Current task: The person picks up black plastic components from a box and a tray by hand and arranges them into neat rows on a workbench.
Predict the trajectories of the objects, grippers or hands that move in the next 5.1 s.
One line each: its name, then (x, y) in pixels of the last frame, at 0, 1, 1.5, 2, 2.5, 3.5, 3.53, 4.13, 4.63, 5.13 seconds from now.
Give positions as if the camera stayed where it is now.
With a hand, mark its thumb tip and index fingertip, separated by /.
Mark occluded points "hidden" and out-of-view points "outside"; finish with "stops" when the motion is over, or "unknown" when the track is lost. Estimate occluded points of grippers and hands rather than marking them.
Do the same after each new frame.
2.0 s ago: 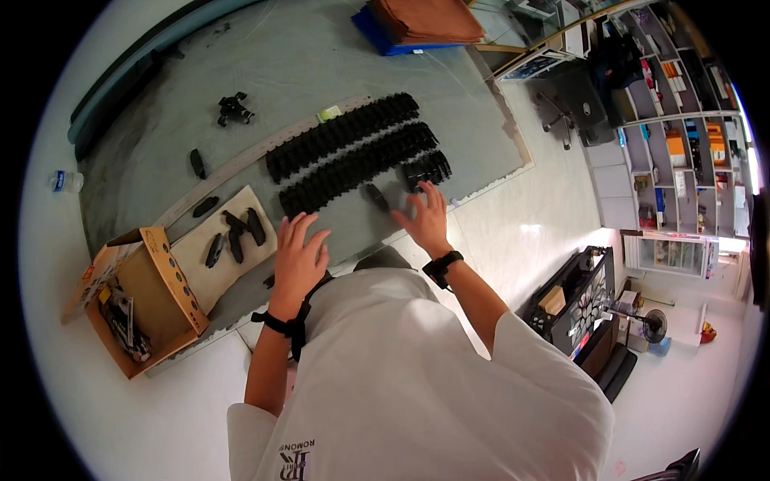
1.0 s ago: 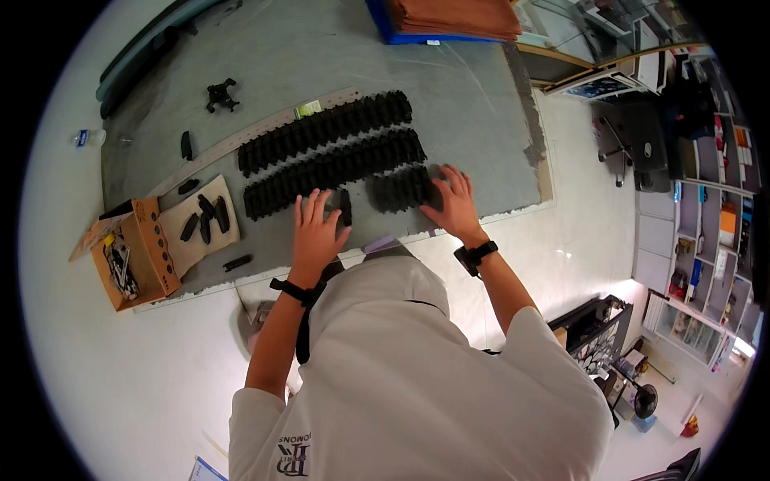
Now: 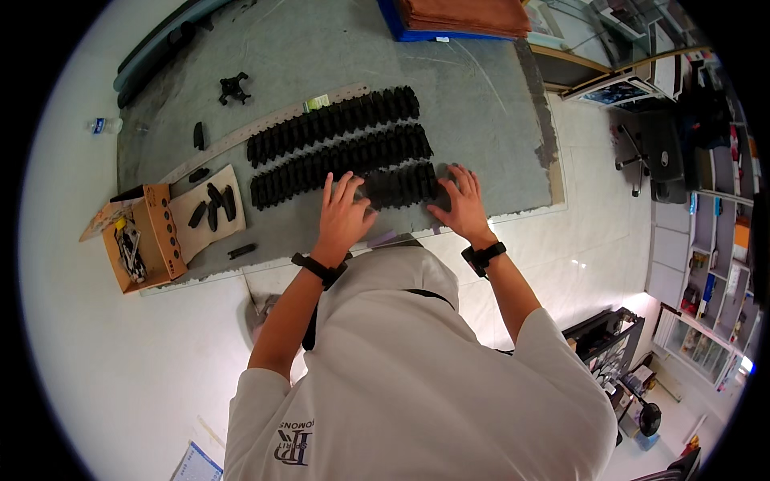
black plastic component: (212, 216) (212, 216) (212, 216) (212, 216) (212, 216) (218, 214) (219, 213) (233, 234) (320, 236) (371, 206)
left hand: (373, 210)/(364, 205) (376, 211)/(377, 178) (378, 212)/(377, 178) (378, 217)/(378, 182) (332, 227)/(319, 197) (230, 216)/(220, 210) (230, 216)/(221, 210) (247, 239)/(240, 232) (313, 236)/(312, 228) (362, 215)/(349, 186)
right hand: (431, 204)/(441, 177) (433, 203)/(441, 173) (430, 202)/(438, 171) (428, 201)/(446, 166) (357, 216)/(352, 186) (308, 242)/(303, 225) (310, 243)/(305, 227) (318, 245)/(313, 227) (345, 240)/(338, 222) (387, 217)/(390, 202)

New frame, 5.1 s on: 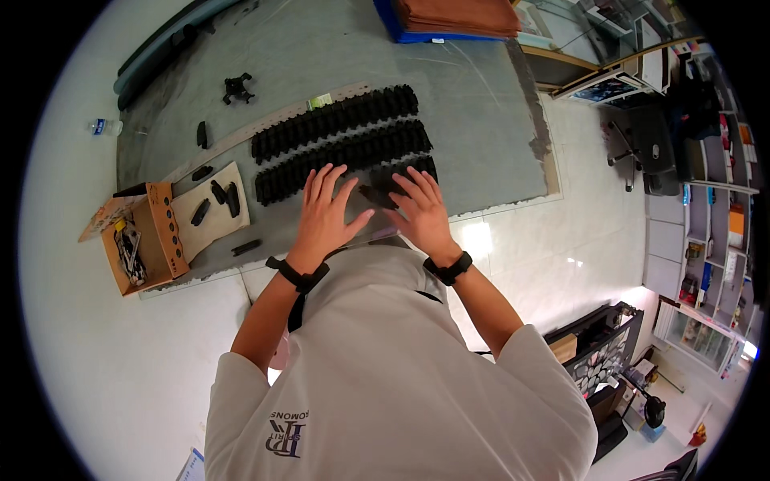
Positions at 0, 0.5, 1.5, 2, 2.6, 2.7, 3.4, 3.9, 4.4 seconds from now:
left hand: (367, 207)/(354, 178) (382, 206)/(360, 174) (371, 209)/(353, 175) (371, 208)/(350, 183) (373, 210)/(354, 186) (371, 211)/(353, 185) (297, 216)/(280, 191) (228, 236)/(215, 218) (221, 231)/(213, 211)
right hand: (390, 208)/(394, 194) (391, 206)/(393, 192) (432, 187)/(446, 164) (426, 190)/(437, 172) (428, 188)/(438, 171) (428, 187)/(438, 168) (343, 207)/(342, 185) (272, 227)/(267, 210) (276, 241)/(272, 224)

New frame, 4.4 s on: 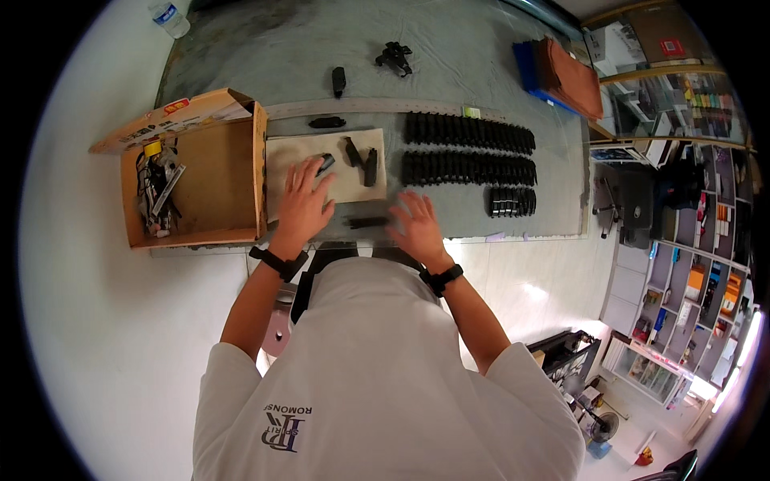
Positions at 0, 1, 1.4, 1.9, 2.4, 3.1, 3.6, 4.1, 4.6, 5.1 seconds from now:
black plastic component: (353, 152) (349, 154) (345, 170) (396, 221) (393, 214) (397, 219) (416, 224) (411, 226) (390, 226) (383, 225)
flat black plastic strip: (368, 221) (362, 198) (400, 210) (413, 216) stops
left hand: (328, 196)/(330, 170) (336, 157)/(348, 145) (338, 176)/(332, 163) (387, 226)/(387, 212) (379, 213)/(382, 200) (380, 225)/(382, 213) (400, 227)/(403, 215) (394, 230)/(394, 217) (378, 233)/(374, 217) (376, 233)/(370, 217)
right hand: (391, 223)/(394, 205) (379, 203)/(379, 193) (412, 220)/(413, 210) (423, 226)/(427, 218) (423, 225)/(427, 216) (419, 226)/(421, 215) (419, 236)/(422, 221) (415, 236)/(417, 222) (399, 235)/(399, 220) (392, 232)/(391, 216)

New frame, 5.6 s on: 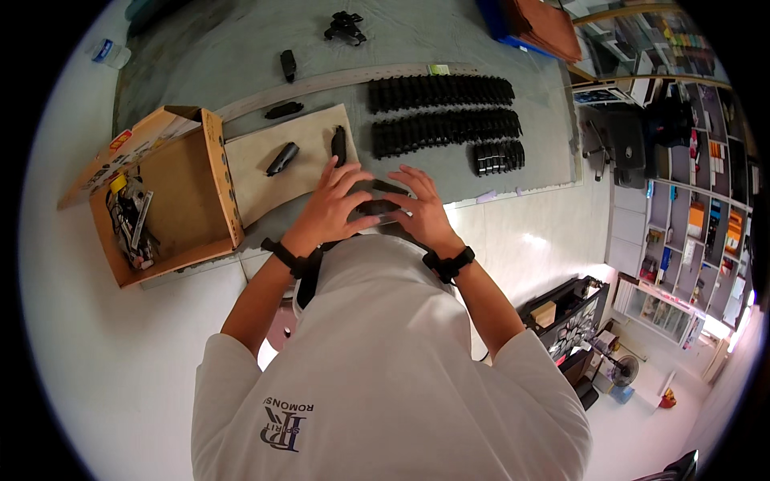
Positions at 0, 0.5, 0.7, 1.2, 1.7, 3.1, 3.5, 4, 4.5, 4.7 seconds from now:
black plastic component: (378, 207) (416, 207) (434, 199) (459, 201) (457, 188) (463, 159) (464, 160) (471, 160) stops
left hand: (376, 217)/(365, 200) (411, 210)/(399, 200) (424, 203)/(414, 195) (448, 203)/(438, 197) (438, 185)/(443, 176) (453, 173)/(443, 156) (455, 176)/(446, 164) (448, 172)/(441, 157) (356, 148)/(351, 127) (293, 130)/(285, 109)
right hand: (391, 211)/(386, 196) (430, 207)/(424, 192) (438, 208)/(442, 189) (462, 208)/(465, 194) (454, 199)/(459, 189) (499, 172)/(512, 153) (498, 172)/(512, 154) (496, 166)/(513, 146) (428, 155)/(435, 131) (398, 160)/(402, 137)

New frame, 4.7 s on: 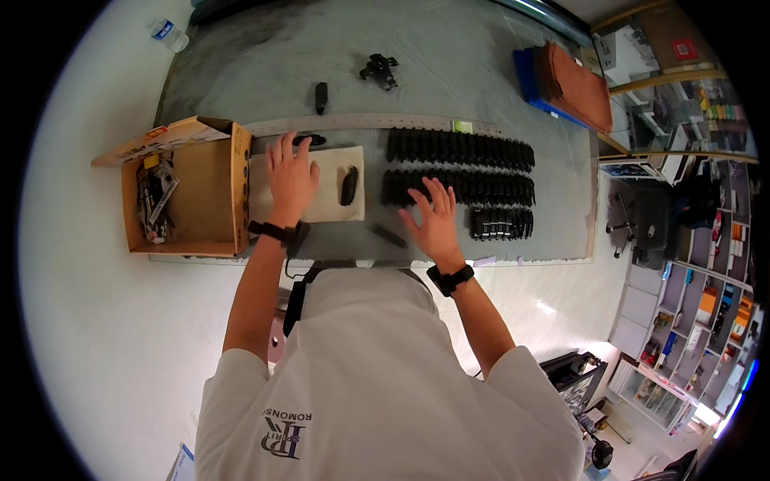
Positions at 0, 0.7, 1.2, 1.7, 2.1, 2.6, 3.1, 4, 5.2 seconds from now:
black plastic component: (309, 139) (369, 218) (421, 246) (449, 261) (457, 252) (450, 232) (454, 223) (460, 221) (466, 223)
left hand: (313, 159)/(310, 138) (363, 216)/(359, 204) (403, 256)/(409, 238) (433, 275)/(454, 244) (443, 265)/(458, 235) (445, 242)/(448, 209) (444, 235)/(440, 210) (452, 229)/(445, 206) (411, 226)/(408, 201)
right hand: (404, 209)/(411, 187) (392, 235)/(399, 208) (427, 252)/(421, 237) (449, 266)/(443, 256) (469, 257)/(462, 245) (509, 251)/(513, 238) (511, 239)/(529, 221) (505, 234)/(521, 218) (459, 235)/(469, 214)

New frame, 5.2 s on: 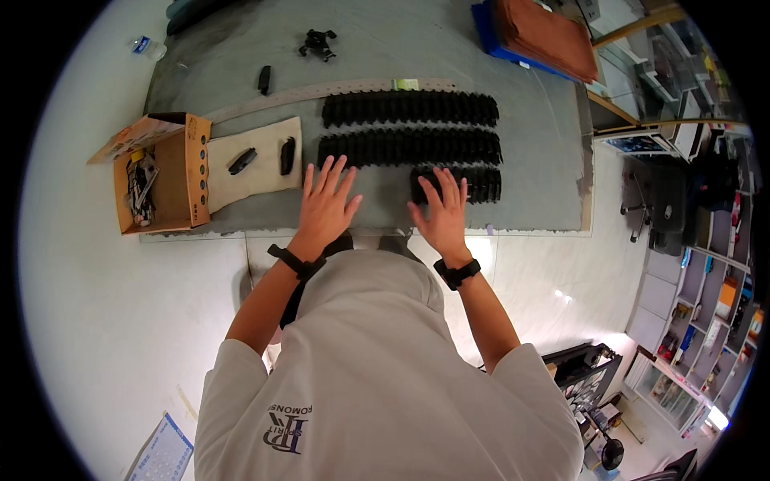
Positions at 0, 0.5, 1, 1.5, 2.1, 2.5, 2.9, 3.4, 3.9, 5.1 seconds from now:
black plastic component: (288, 156) (288, 156) (296, 154) (288, 173) (284, 171) (288, 169) (297, 169) (325, 204) (362, 219) (391, 202)
black plastic component: (263, 79) (263, 79) (263, 79) (263, 79) (273, 78) (261, 136) (262, 165) stops
left hand: (357, 193)/(352, 167) (252, 173)/(244, 155) (257, 169)/(250, 157) (268, 114)/(263, 94) (281, 99)/(283, 80) (269, 159)/(273, 132) (277, 193)/(276, 165) (315, 204)/(314, 188) (354, 219)/(353, 205) (377, 188)/(389, 178)
right hand: (413, 201)/(421, 177) (316, 193)/(319, 176) (298, 167)/(314, 151) (308, 192)/(314, 174) (325, 209)/(331, 190) (297, 180)/(303, 167) (305, 182)/(312, 172) (344, 217)/(344, 200) (377, 231)/(380, 215) (440, 230)/(444, 221)

